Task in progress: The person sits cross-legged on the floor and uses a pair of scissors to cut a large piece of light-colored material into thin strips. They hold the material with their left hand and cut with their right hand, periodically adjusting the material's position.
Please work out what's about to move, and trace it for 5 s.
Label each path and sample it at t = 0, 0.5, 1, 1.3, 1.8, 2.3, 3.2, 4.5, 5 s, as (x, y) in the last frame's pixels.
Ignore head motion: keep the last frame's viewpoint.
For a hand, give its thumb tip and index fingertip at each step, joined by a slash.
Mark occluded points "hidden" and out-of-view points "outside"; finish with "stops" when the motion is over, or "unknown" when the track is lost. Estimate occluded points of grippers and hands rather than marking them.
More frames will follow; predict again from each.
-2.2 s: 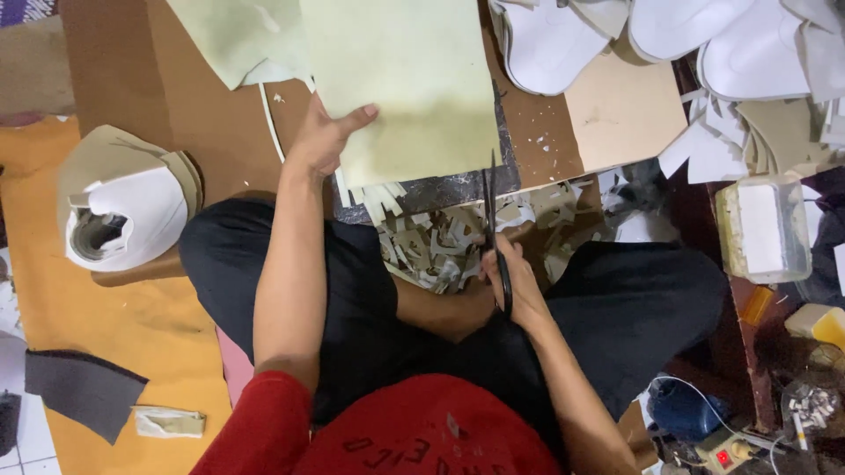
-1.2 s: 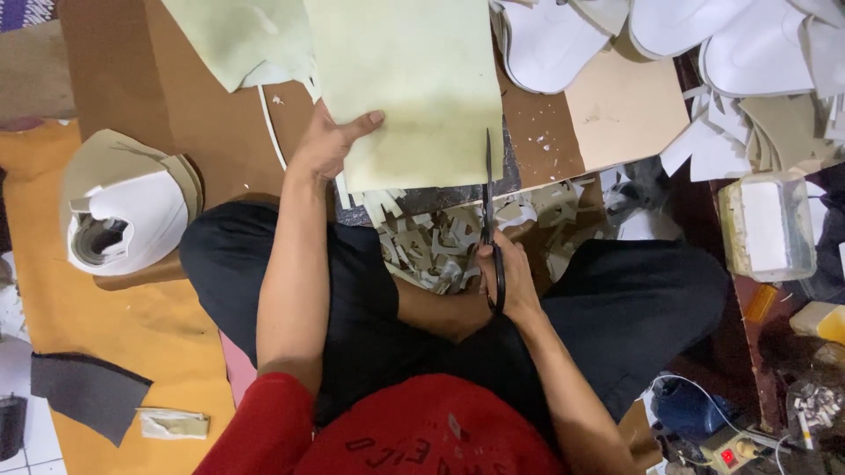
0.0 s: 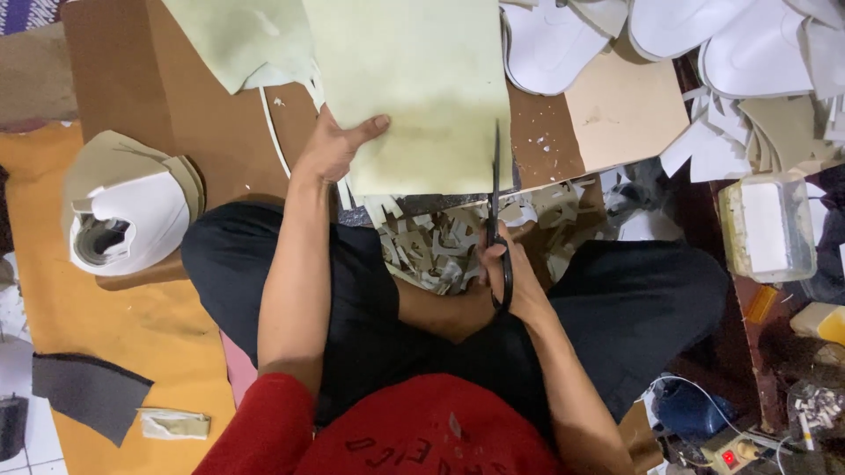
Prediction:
pale green foam sheet: (411, 86) (414, 88) (423, 102) (426, 103) (427, 99) (434, 110) (447, 130) (419, 109) (387, 73)
black scissors: (496, 218) (499, 216) (500, 208) (505, 207) (507, 201) (511, 191) (524, 174) (551, 178) (555, 139)
left hand: (382, 125)/(366, 86) (388, 127)/(373, 87) (394, 142)/(386, 97) (396, 143)/(387, 95) (399, 140)/(391, 95) (404, 144)/(402, 108) (422, 161)/(423, 124) (395, 149)/(381, 103) (361, 101)/(338, 78)
right hand: (497, 239)/(477, 253) (495, 236)/(485, 257) (504, 235)/(486, 213) (507, 227)/(478, 241) (508, 222)/(486, 246) (521, 207)/(480, 237) (515, 187)/(493, 193) (558, 181)/(515, 220) (515, 162)/(557, 159)

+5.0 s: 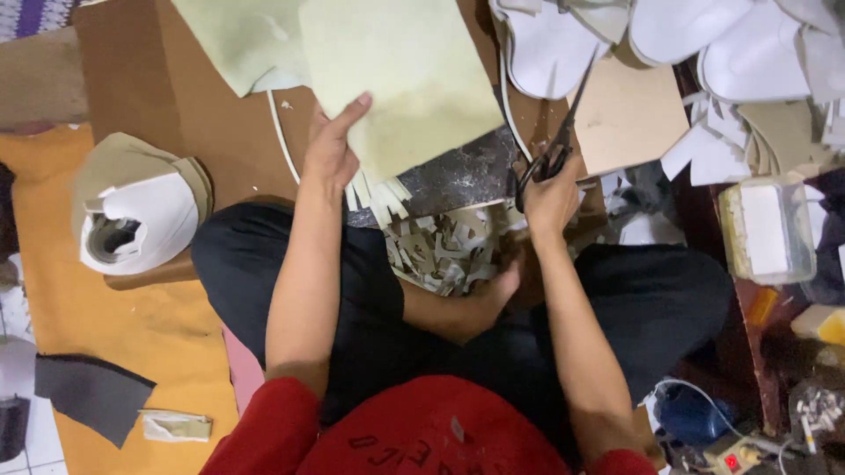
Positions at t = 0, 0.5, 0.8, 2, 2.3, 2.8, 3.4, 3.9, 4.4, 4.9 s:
pale green foam sheet: (396, 73) (348, 119) (453, 118) (463, 133) stops
black scissors: (560, 139) (556, 250) (609, 191) (538, 219) (461, 290) (447, 257) (446, 255) (446, 246) (446, 232) (443, 215)
thin pale foam strip: (510, 119) (524, 228) (530, 226) hidden hidden hidden hidden hidden hidden hidden
left hand: (370, 99)/(347, 77) (410, 113)/(459, 111) (466, 145)/(501, 157) (427, 196)/(428, 178) (426, 193)/(429, 183) (429, 198)/(423, 183) (429, 206)/(422, 187) (426, 190)/(421, 171) (426, 170)/(420, 152) (426, 175)/(421, 155)
right hand: (520, 162)/(562, 158) (545, 288)/(574, 276) (569, 226)/(580, 210) (518, 231)/(528, 234) (462, 293)/(460, 338) (444, 258)/(448, 293) (445, 254)/(444, 306) (447, 242)/(443, 300) (442, 235)/(445, 289) (444, 210)/(438, 266)

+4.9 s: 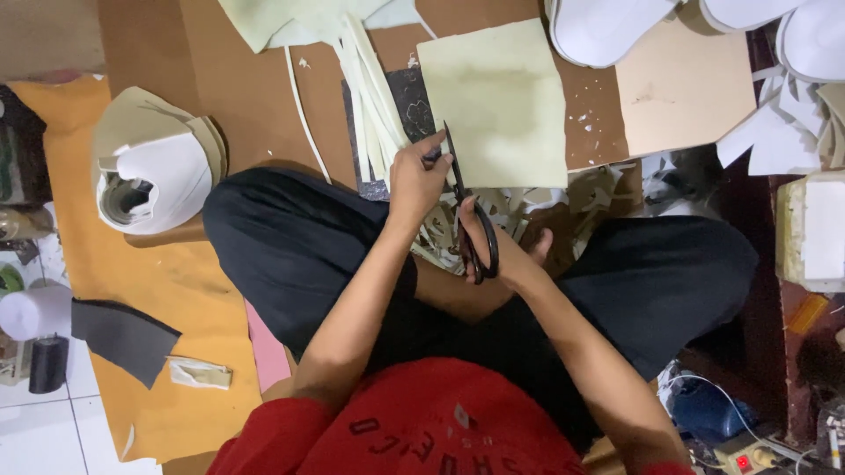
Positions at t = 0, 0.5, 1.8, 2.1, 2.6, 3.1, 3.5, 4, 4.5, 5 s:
pale green foam sheet: (495, 107) (496, 104) (500, 98) (500, 94) (500, 88) (500, 91) (500, 91) (497, 104) (518, 94) (539, 93)
black scissors: (463, 201) (465, 191) (463, 149) (459, 126) (456, 119) (453, 95) (493, 127) (534, 159) (552, 183) (528, 252)
thin pale foam strip: hidden (447, 148) (443, 122) (441, 113) (439, 109) (440, 105) (365, 100) hidden hidden hidden
left hand: (448, 155)/(444, 132) (443, 128)/(437, 109) (436, 84)/(427, 66) (434, 85)/(428, 64) (434, 67)/(424, 41) (435, 67)/(426, 36) (365, 57)/(338, 30) (472, 133)/(445, 118) (490, 109)/(480, 101) (502, 128)/(474, 93)
right hand: (465, 197)/(454, 253) (459, 193)/(466, 245) (457, 146)/(473, 206) (457, 118)/(464, 181) (451, 115)/(458, 158) (451, 88)/(461, 140) (505, 130)/(489, 185) (533, 169)/(520, 203) (538, 204)/(532, 215) (512, 282)/(519, 266)

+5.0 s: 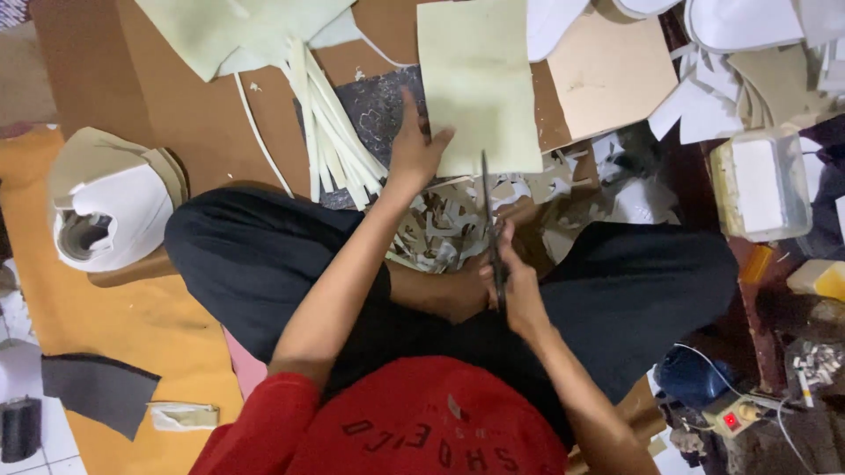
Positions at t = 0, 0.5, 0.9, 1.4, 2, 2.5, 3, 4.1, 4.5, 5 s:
black scissors: (492, 237) (469, 245) (461, 254) (460, 245) (458, 234) (459, 227) (462, 224) (457, 181) (456, 168) (460, 146)
thin pale foam strip: hidden hidden hidden hidden hidden hidden (439, 158) (435, 144) (433, 140) (437, 129)
left hand: (449, 124)/(420, 96) (438, 168)/(440, 147) (439, 170)/(439, 153) (443, 176)/(437, 155) (441, 175)/(436, 155) (440, 160)/(436, 139) (440, 151)/(432, 129) (435, 129)/(422, 102) (433, 122)/(420, 94) (434, 100)/(424, 77)
right hand: (481, 267)/(486, 251) (459, 267)/(469, 271) (456, 264)/(453, 276) (463, 252)/(447, 282) (457, 242)/(454, 276) (463, 234)/(455, 280) (505, 229)/(462, 274) (458, 183)/(461, 234) (460, 164)/(457, 216) (461, 148)/(469, 206)

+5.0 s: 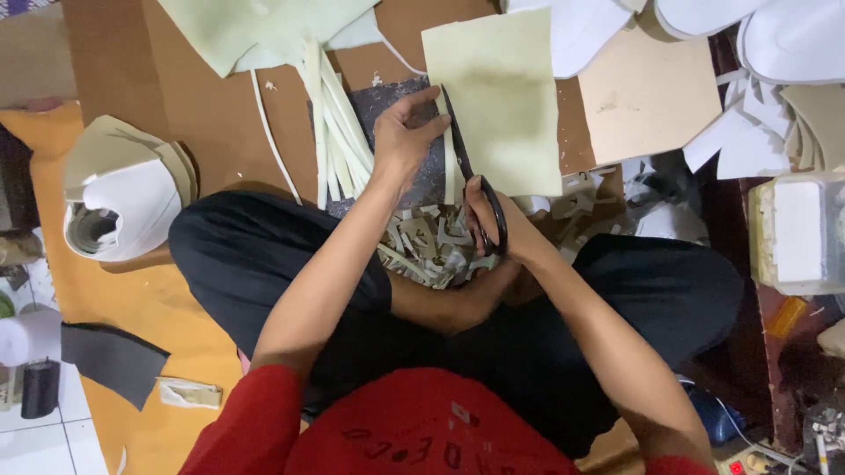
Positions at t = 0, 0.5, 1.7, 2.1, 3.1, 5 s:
pale green foam sheet: (496, 106) (496, 104) (497, 99) (491, 106) (506, 134) (464, 138)
black scissors: (469, 174) (464, 165) (454, 134) (458, 146) (538, 226) (451, 266)
thin pale foam strip: (449, 148) (446, 136) (440, 121) (402, 117) hidden hidden
left hand: (448, 118)/(440, 92) (441, 100)/(431, 74) (434, 82)/(423, 46) (386, 78)/(370, 38) (456, 162)/(452, 157) (431, 200)/(426, 178)
right hand: (469, 178)/(473, 235) (461, 170)/(465, 218) (447, 143)/(461, 184) (451, 159)/(459, 196) (516, 257)/(511, 247) (519, 261)/(450, 321)

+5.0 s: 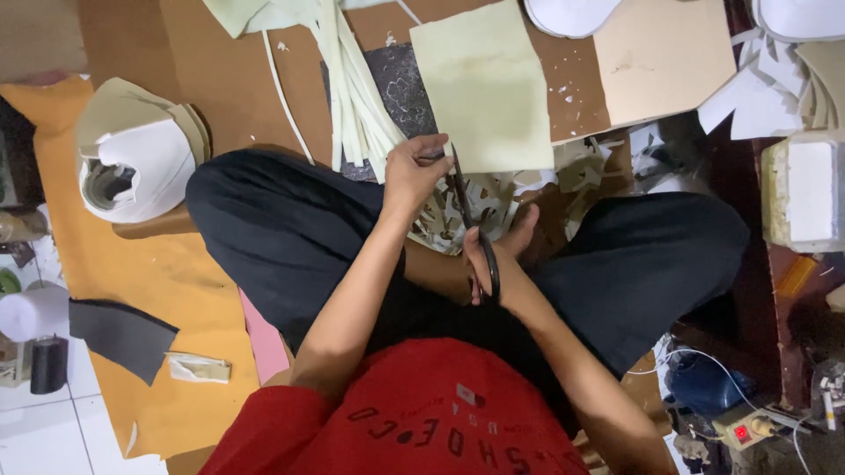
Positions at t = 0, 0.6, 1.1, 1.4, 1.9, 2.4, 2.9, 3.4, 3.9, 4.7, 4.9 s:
pale green foam sheet: (486, 90) (482, 89) (484, 87) (485, 85) (486, 79) (488, 75) (487, 74) (487, 70) (488, 66) stops
black scissors: (469, 224) (468, 214) (470, 201) (466, 184) (466, 166) (462, 148) (460, 129) (457, 114) (453, 101) (443, 78) (439, 67)
thin pale foam strip: hidden hidden (448, 153) (448, 147) (446, 136) (443, 126) (442, 120) (436, 111) (433, 102) stops
left hand: (450, 157)/(444, 136) (449, 153)/(440, 129) (445, 131)/(435, 111) (446, 135)/(436, 112) (441, 114)/(430, 91) (438, 100)/(423, 76) (434, 81)/(421, 60) (431, 64)/(415, 39) (424, 49)/(415, 29) (421, 62)/(411, 35) (421, 63)/(411, 37)
right hand: (537, 218)/(468, 279) (466, 215)/(467, 279) (469, 200)/(472, 259) (472, 185)/(471, 243) (465, 160)/(467, 220) (461, 142)/(463, 208) (454, 121)/(471, 185) (452, 106)/(466, 166) (447, 97)/(464, 154) (444, 61)/(447, 142) (431, 45)/(441, 131)

